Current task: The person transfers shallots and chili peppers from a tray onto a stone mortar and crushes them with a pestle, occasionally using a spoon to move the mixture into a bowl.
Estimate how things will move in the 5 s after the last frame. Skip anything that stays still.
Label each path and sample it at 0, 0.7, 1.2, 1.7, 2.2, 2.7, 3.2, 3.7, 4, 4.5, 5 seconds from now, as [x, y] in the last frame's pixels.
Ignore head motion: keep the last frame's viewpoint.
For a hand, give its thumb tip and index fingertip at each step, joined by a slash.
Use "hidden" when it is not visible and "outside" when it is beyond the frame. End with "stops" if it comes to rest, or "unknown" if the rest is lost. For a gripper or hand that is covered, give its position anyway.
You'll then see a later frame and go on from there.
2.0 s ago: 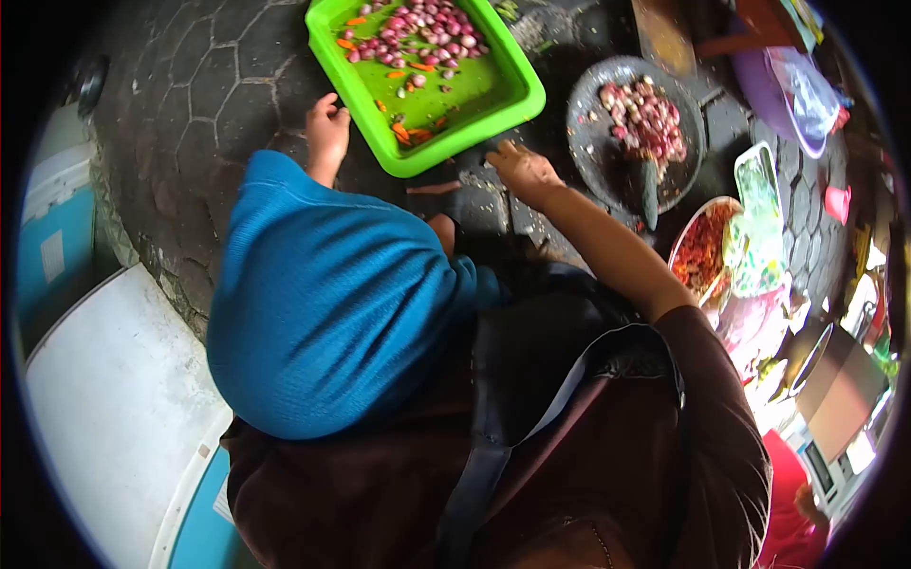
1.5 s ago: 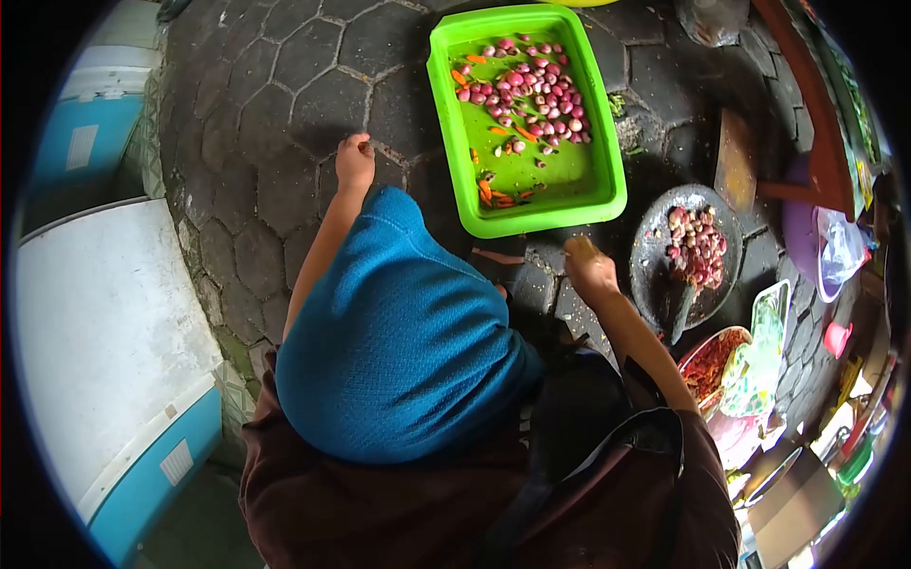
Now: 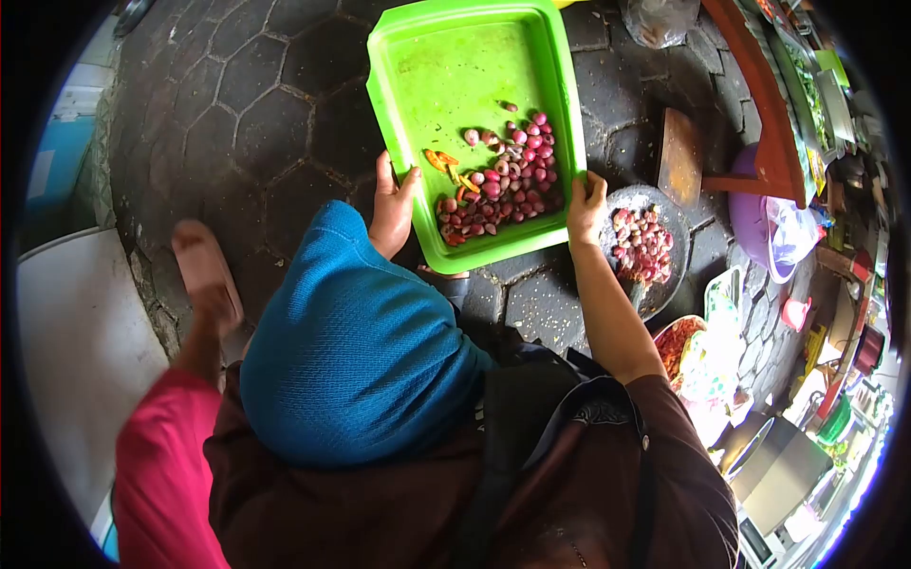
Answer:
green plastic tray: [477, 131] [470, 155] [481, 149] [484, 150] [500, 157] stops
dark stone pestle: [636, 296] [636, 296] [636, 296] [636, 295] [636, 294] [638, 280] [654, 275] [659, 282] [652, 288] [645, 271] [647, 270]
handful of shallots: hidden [520, 182] [533, 185] [623, 257] [624, 263] [624, 263] [624, 263] hidden hidden hidden hidden
left hand: [420, 172]/[405, 147] [419, 187]/[404, 167] [421, 169]/[410, 150] [425, 163]/[409, 144] [497, 264]/[519, 245] [487, 310]/[519, 312] [487, 308]/[516, 305] stops
right hand: [577, 179]/[585, 174] [512, 210]/[517, 177] [530, 194]/[532, 178] [632, 260]/[636, 250] [626, 308]/[649, 303] [639, 288]/[655, 275] [652, 284]/[668, 272] [664, 289]/[673, 281] [653, 296]/[666, 289] [650, 280]/[662, 270] [655, 274]/[667, 261]

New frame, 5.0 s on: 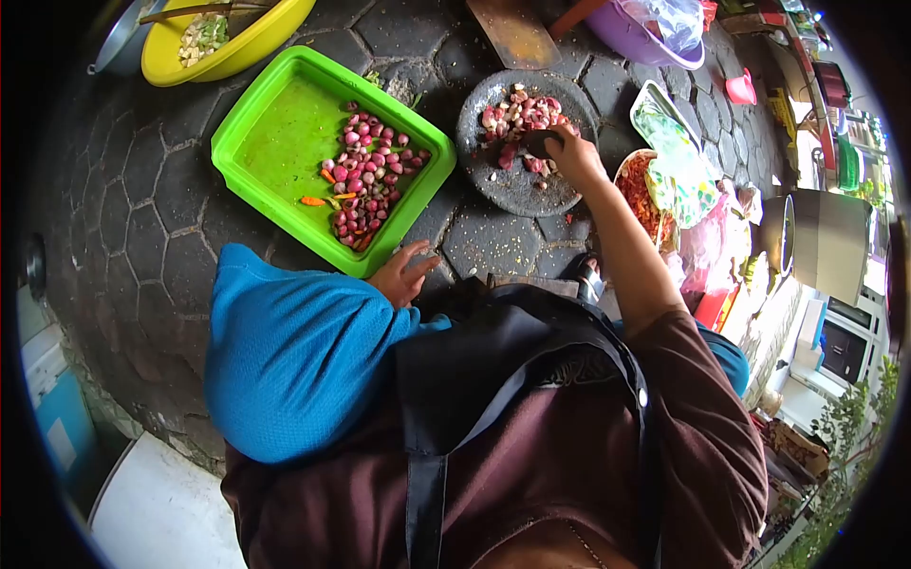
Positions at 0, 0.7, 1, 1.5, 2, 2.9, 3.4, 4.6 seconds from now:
dark stone pestle: [541, 144] [538, 145] [542, 140] [556, 181] [545, 146] [523, 149] [535, 139] [519, 153]
right hand: [549, 142]/[554, 123] [541, 149]/[549, 137] [543, 145]/[552, 130] [562, 188]/[568, 169] [550, 156]/[554, 134] [530, 159]/[535, 138] [543, 143]/[547, 126] [526, 157]/[532, 136]

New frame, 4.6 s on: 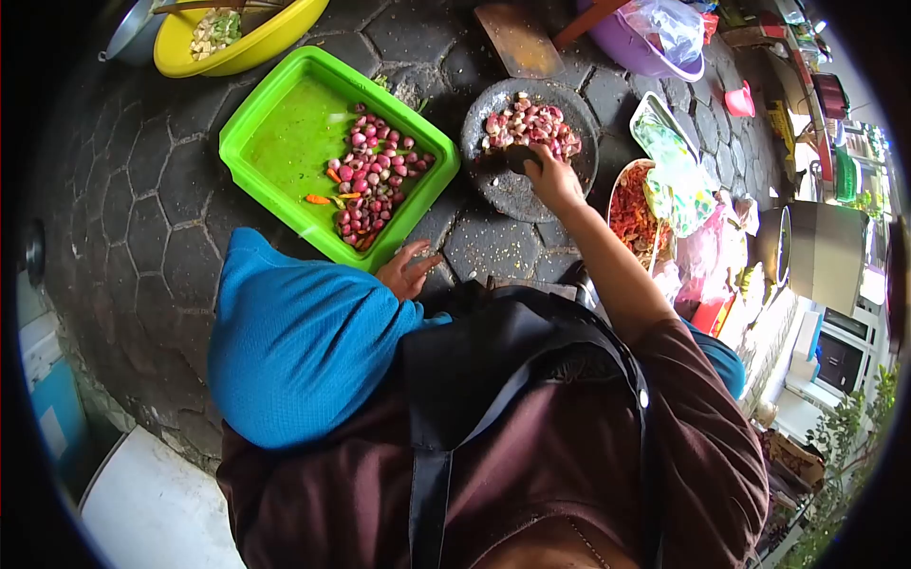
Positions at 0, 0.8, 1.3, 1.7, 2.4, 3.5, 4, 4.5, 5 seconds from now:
dark stone pestle: [522, 158] [526, 149] [522, 132] [517, 134] [517, 166] [551, 187] [562, 191] stops
left hand: [423, 278]/[439, 259] [420, 278]/[438, 256] [421, 279]/[443, 266] [421, 281]/[438, 257] [422, 279]/[438, 256] [279, 173]/[280, 158] stops
right hand: [529, 163]/[535, 143] [528, 155]/[530, 136] [526, 140]/[532, 119] [522, 139]/[525, 121] [523, 182]/[528, 157] [565, 200]/[574, 176] [543, 259]/[542, 246] [547, 251]/[547, 243] [559, 205]/[582, 188]

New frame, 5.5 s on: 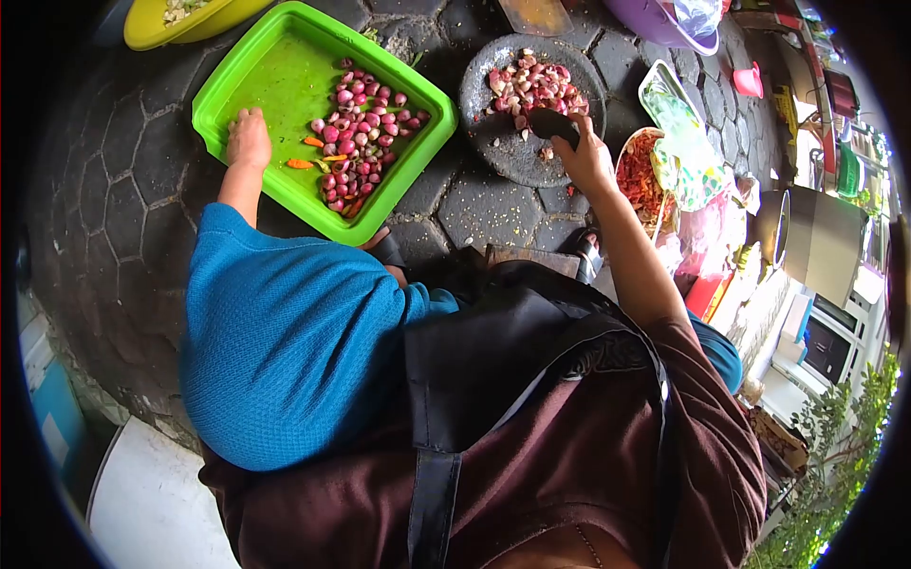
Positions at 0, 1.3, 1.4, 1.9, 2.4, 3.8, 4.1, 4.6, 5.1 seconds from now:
dark stone pestle: [554, 127] [541, 139] [535, 138] [529, 136] [530, 138] [497, 101] [480, 87] [487, 97] [508, 82]
long metal spoon: [662, 213] [662, 213] [662, 213] [662, 213] [662, 213] [706, 203] [673, 155] [591, 123] [600, 134]
green and white plastic bag: [688, 165] [688, 165] [688, 165] [693, 151] [776, 179] [739, 170] stops
left hand: [256, 126]/[256, 117] [560, 133]/[542, 146] [563, 140]/[539, 139] [555, 145]/[533, 140] [557, 147]/[538, 140] [518, 97]/[511, 106] [498, 80]/[489, 94] [499, 86]/[488, 105] [530, 73]/[513, 80]
right hand: [557, 141]/[576, 120] [556, 166]/[563, 151] [603, 177]/[605, 166] [751, 170]/[747, 170] [797, 235]/[805, 238] [711, 267]/[707, 263] [715, 193]/[711, 196] [650, 142]/[645, 139] [657, 168]/[650, 162]

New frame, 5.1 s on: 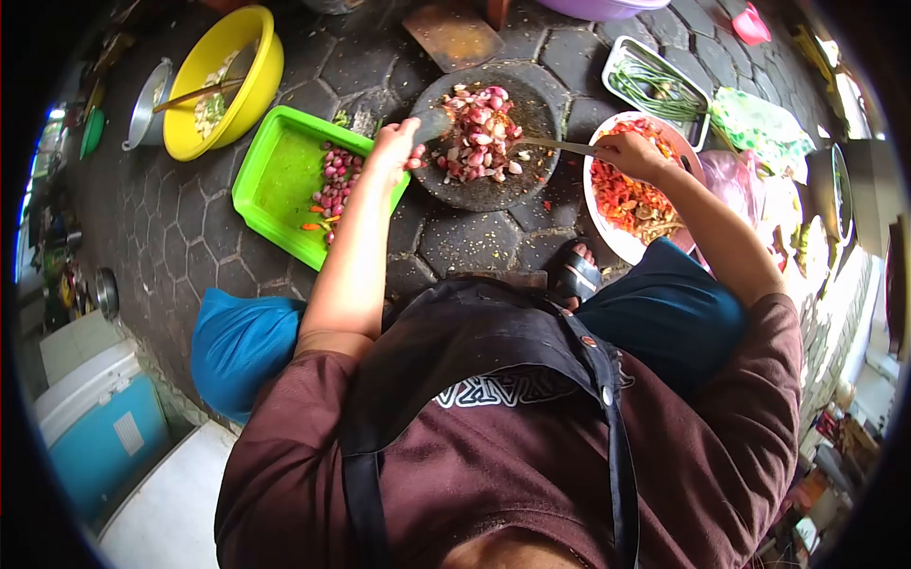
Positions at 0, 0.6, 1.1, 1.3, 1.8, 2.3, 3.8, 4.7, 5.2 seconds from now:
dark stone pestle: [427, 128] [525, 157] [530, 164] [460, 147] [389, 140] [407, 131] [614, 172] [544, 146] [412, 194]
long metal spoon: [534, 141] [688, 183] [707, 166] [646, 137] [547, 75] [536, 74] [714, 222] [703, 181] [491, 82]
left hand: [421, 119]/[419, 127] [515, 148]/[517, 156] [520, 153]/[520, 166] [454, 138]/[459, 148] [378, 128]/[388, 146] [400, 125]/[395, 139] [608, 159]/[609, 176] [532, 136]/[539, 152] [398, 190]/[408, 203]
right hand: [600, 155]/[597, 151] [730, 227]/[726, 217] [746, 221]/[744, 211] [707, 172]/[707, 167] [609, 66]/[610, 65] [609, 62]/[600, 62] [726, 274]/[727, 264] [713, 259]/[718, 247] [578, 117]/[551, 93]

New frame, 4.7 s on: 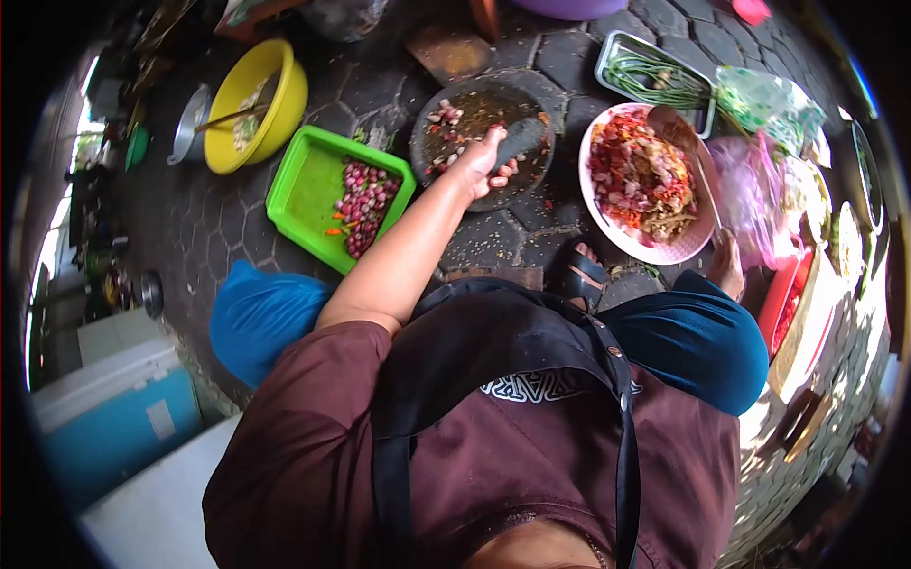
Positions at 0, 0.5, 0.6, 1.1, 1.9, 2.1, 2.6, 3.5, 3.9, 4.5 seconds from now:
dark stone pestle: [518, 139] [410, 196] [407, 197] [411, 177] [419, 179] [433, 182] [451, 175] [420, 149] [436, 167] [428, 193]
long metal spoon: [692, 156] [467, 87] [456, 95] [463, 131] [501, 113] [533, 91] [517, 136] [639, 148] [712, 193] [573, 143]
left hand: [504, 131]/[515, 146] [397, 192]/[407, 204] [395, 194]/[404, 204] [397, 174]/[408, 187] [407, 170]/[415, 185] [419, 176]/[427, 187] [438, 169]/[447, 183] [404, 142]/[415, 161] [419, 158]/[427, 169] [415, 183]/[421, 196]
right hand: [719, 243]/[724, 230] [550, 108]/[523, 90] [535, 112]/[505, 93] [558, 124]/[511, 115] [584, 98]/[550, 91] [602, 59]/[581, 64] [577, 97]/[563, 102] [699, 205]/[693, 189] [734, 263]/[747, 242] [643, 125]/[629, 121]

